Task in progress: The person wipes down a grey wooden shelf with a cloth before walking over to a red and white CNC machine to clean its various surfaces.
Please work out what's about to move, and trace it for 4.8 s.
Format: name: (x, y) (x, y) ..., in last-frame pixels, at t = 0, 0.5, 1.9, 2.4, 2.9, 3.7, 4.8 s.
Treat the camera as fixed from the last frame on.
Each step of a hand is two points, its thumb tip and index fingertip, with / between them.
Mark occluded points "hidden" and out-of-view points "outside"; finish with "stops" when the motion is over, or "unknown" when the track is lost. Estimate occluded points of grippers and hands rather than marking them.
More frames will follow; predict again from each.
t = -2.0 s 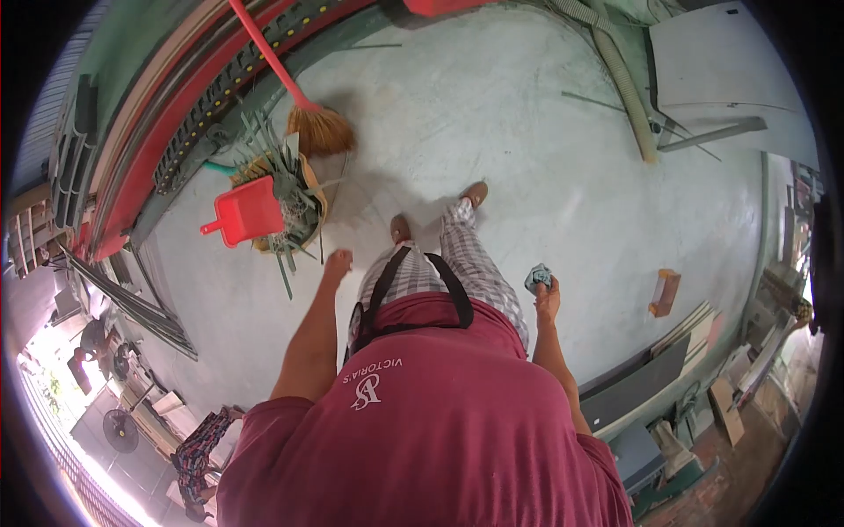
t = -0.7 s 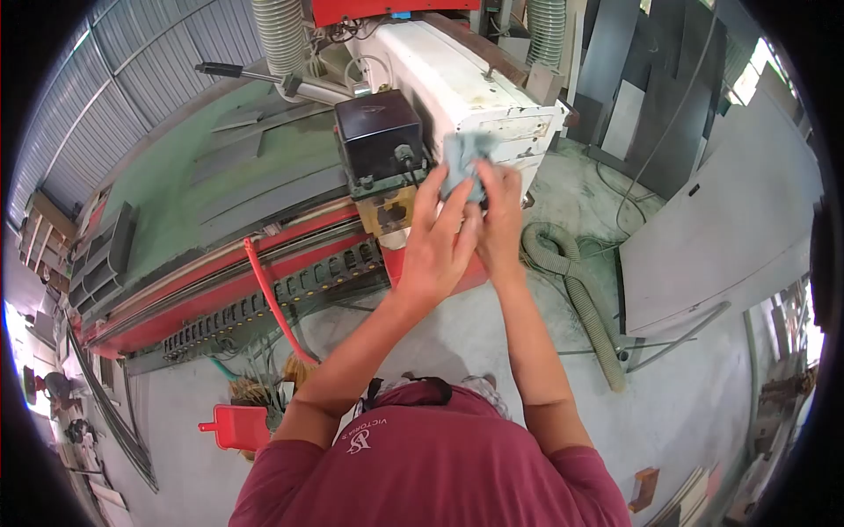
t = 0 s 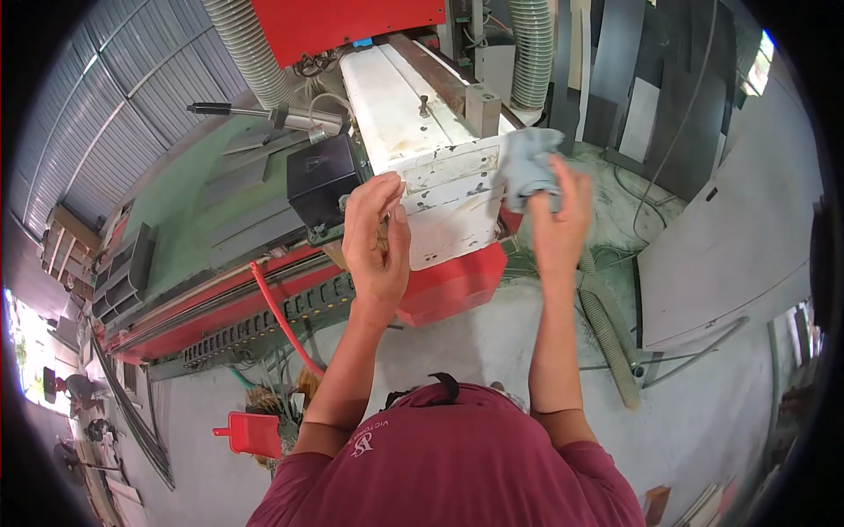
light blue cleaning cloth: (531, 167) (499, 239) (428, 266) (423, 270) (526, 199) (469, 220) (512, 214)
left hand: (393, 207)/(396, 178) (395, 205)/(401, 181) (366, 232)/(370, 211) (368, 273)/(368, 255) (437, 220)/(450, 217) (422, 223)/(442, 230) (430, 224)/(448, 229)
right hand: (534, 199)/(542, 160) (507, 258)/(511, 230) (451, 279)/(435, 252) (450, 278)/(430, 257) (535, 221)/(532, 191) (490, 231)/(475, 203) (531, 226)/(525, 195)

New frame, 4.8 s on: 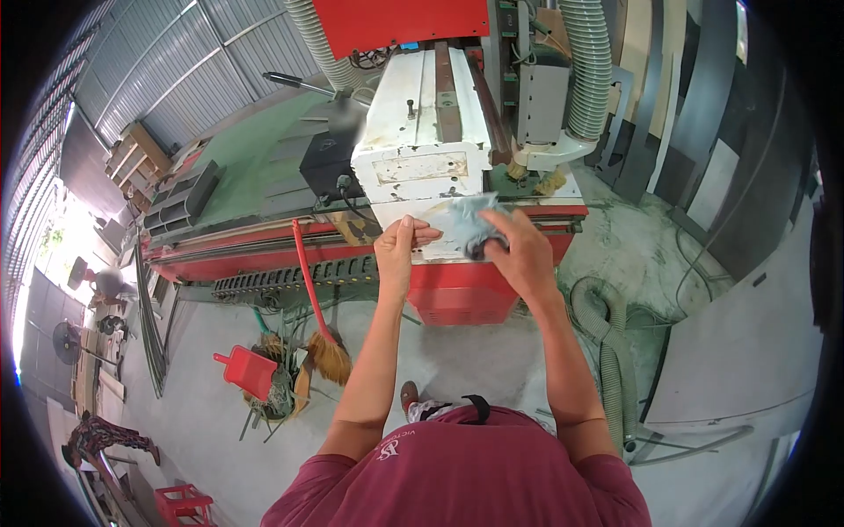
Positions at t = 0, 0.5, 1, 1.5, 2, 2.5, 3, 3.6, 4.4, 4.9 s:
light blue cleaning cloth: (472, 223) (372, 184) (505, 226) (502, 189) (509, 196) (496, 197) (494, 193) (492, 137) (479, 117) (491, 198)
left hand: (405, 217)/(425, 226) (404, 226)/(416, 232) (407, 218)/(425, 224) (486, 206)/(454, 164) (479, 200)/(454, 163) (476, 211)/(456, 175) unknown
right hand: (491, 241)/(488, 207) (387, 203)/(384, 171) (520, 238)/(517, 210) (518, 196)/(516, 172) (522, 208)/(517, 183) (503, 204)/(505, 172) (504, 210)/(502, 180) (494, 144)/(494, 119) (490, 127)/(486, 118) (504, 209)/(500, 189)

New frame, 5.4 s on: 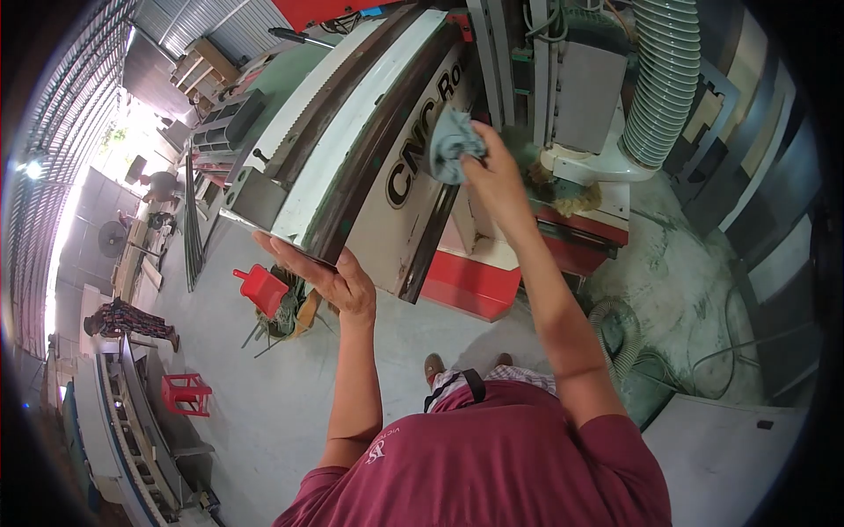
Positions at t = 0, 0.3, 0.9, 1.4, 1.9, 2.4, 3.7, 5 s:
light blue cleaning cloth: (452, 145) (395, 260) (437, 116) (394, 274) (430, 197) (407, 289) outside hidden
left hand: (343, 248)/(267, 236) (340, 248)/(265, 238) (339, 251)/(267, 241) (341, 253)/(269, 240) (336, 261)/(272, 237) (308, 304)/(274, 235) (289, 275)/(292, 268) (289, 263)/(302, 267)
right hand: (460, 168)/(463, 132) (421, 264)/(400, 222) (436, 138)/(453, 97) (411, 293)/(397, 254) (438, 214)/(445, 184) (414, 315)/(405, 274) unknown

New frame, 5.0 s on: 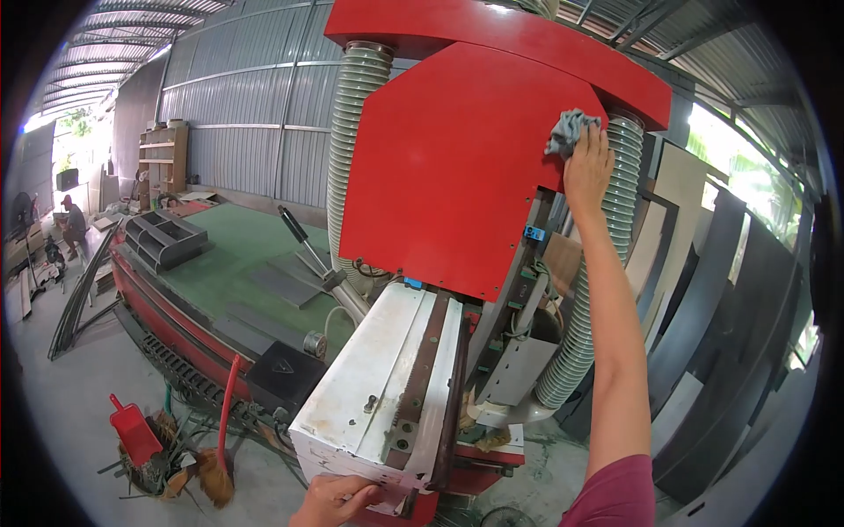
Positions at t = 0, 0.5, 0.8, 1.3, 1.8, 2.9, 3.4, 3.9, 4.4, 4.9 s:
light blue cleaning cloth: (568, 133) (436, 58) (342, 154) (381, 175) (441, 106) (456, 152) (458, 181) (485, 142) (461, 265) (532, 91)
right hand: (576, 152)/(583, 125) (451, 68)/(451, 48) (365, 159)/(350, 140) (409, 181)/(392, 161) (467, 118)/(452, 93) (474, 167)/(469, 141) (485, 197)/(471, 169) (508, 153)/(500, 128) (481, 279)/(465, 257) (545, 110)/(543, 86)

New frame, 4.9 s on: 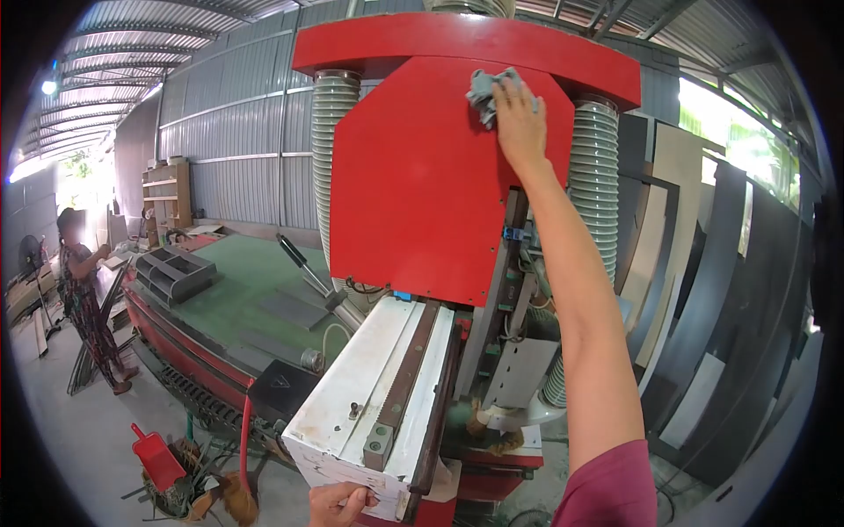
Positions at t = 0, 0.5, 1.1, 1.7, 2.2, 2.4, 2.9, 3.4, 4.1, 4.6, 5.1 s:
light blue cleaning cloth: (488, 92) (532, 119) (601, 51) (409, 106) (406, 119) (405, 127) (401, 153) (434, 139) (300, 173) (330, 121) (391, 97)
left hand: (365, 488)/(371, 494) (366, 490)/(373, 494) (370, 490)/(373, 494) outside (120, 425)/(113, 384) unknown
right hand: (504, 109)/(499, 85) (550, 130)/(548, 107) (596, 62)/(602, 57) (436, 111)/(416, 95) (430, 150)/(413, 143) unknown

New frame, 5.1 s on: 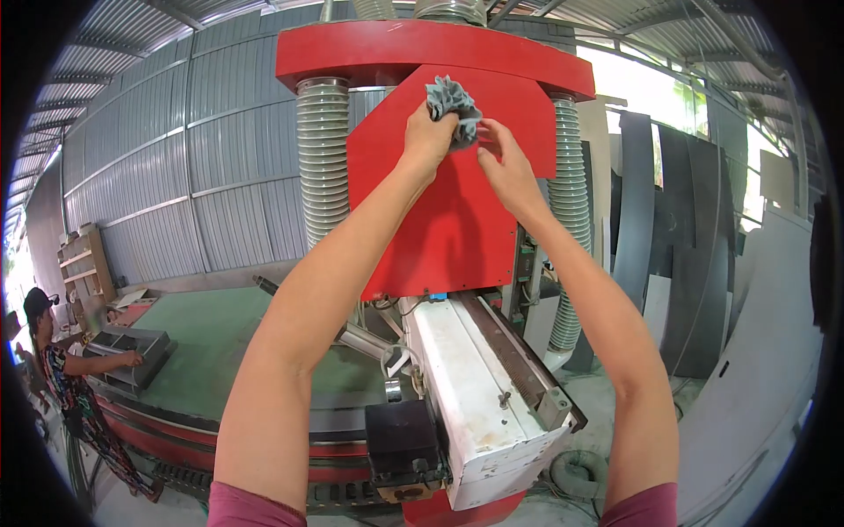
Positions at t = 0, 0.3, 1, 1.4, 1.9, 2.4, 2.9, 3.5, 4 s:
light blue cleaning cloth: (454, 108) (478, 56) (522, 52) (490, 57) (259, 60) (295, 51) (449, 54) (364, 195) (435, 132)
left hand: (453, 115)/(457, 104) (480, 69)/(473, 60) (509, 58)/(510, 43) (485, 62)/(489, 53) (268, 65)/(264, 58) (292, 64)/(292, 52) (436, 71)/(439, 63) (356, 216)/(366, 198) (426, 181)/(412, 138)
right hand: (474, 154)/(479, 123) (462, 172)/(476, 137) (452, 174)/(467, 141) (451, 174)/(463, 140) (452, 174)/(462, 140) (455, 173)/(460, 143) (456, 172)/(460, 142) (456, 172)/(459, 142) (440, 129)/(439, 110)

